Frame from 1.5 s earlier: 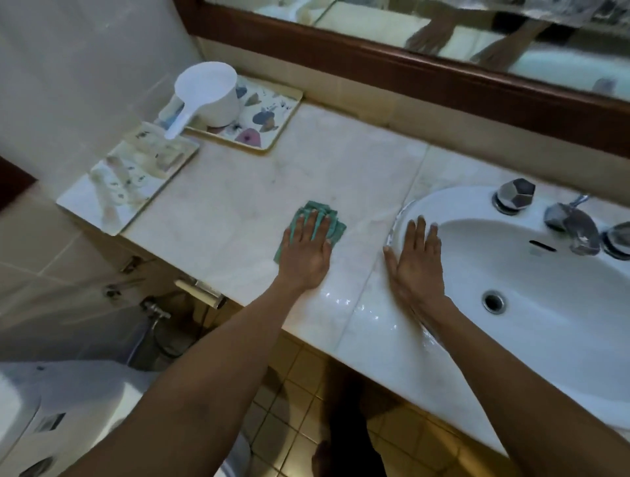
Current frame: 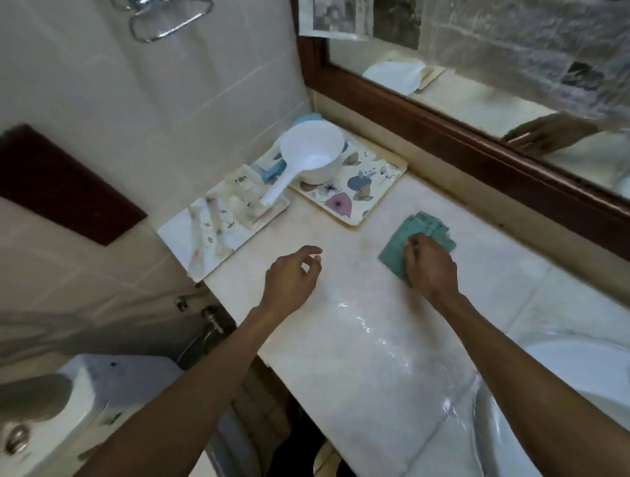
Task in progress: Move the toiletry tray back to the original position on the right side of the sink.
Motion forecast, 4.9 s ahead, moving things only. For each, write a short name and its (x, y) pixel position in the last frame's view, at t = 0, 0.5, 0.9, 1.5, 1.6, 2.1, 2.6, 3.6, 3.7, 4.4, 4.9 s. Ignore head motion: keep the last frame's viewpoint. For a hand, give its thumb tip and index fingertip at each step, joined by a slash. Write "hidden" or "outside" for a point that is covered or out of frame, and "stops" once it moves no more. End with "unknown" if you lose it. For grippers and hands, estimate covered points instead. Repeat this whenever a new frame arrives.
white toiletry tray: (223, 222) (226, 222) (227, 229) (232, 284) (247, 290) (439, 368) outside outside outside outside outside
left hand: (316, 258)/(322, 252) (165, 248)/(154, 253) (166, 258)/(170, 254) (152, 304)/(165, 292) (162, 308)/(175, 292) (323, 363)/(335, 373) outside outside outside outside outside
right hand: (410, 242)/(410, 249) (278, 229)/(287, 229) (267, 225)/(285, 217) (273, 274)/(285, 286) (288, 287)/(301, 302) outside outside outside outside outside outside

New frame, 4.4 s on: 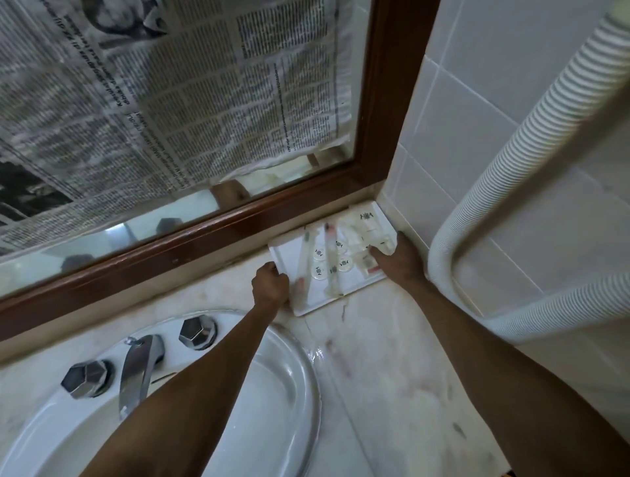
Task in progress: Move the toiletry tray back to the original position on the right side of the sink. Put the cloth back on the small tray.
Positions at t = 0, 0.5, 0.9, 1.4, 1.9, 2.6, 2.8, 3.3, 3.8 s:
left hand: (277, 281)/(282, 279) (282, 275)/(280, 267) (255, 276)/(256, 271) outside outside outside outside outside outside
right hand: (367, 249)/(390, 243) (373, 251)/(391, 238) (323, 245)/(327, 243) (44, 363)/(66, 360) outside outside outside outside outside

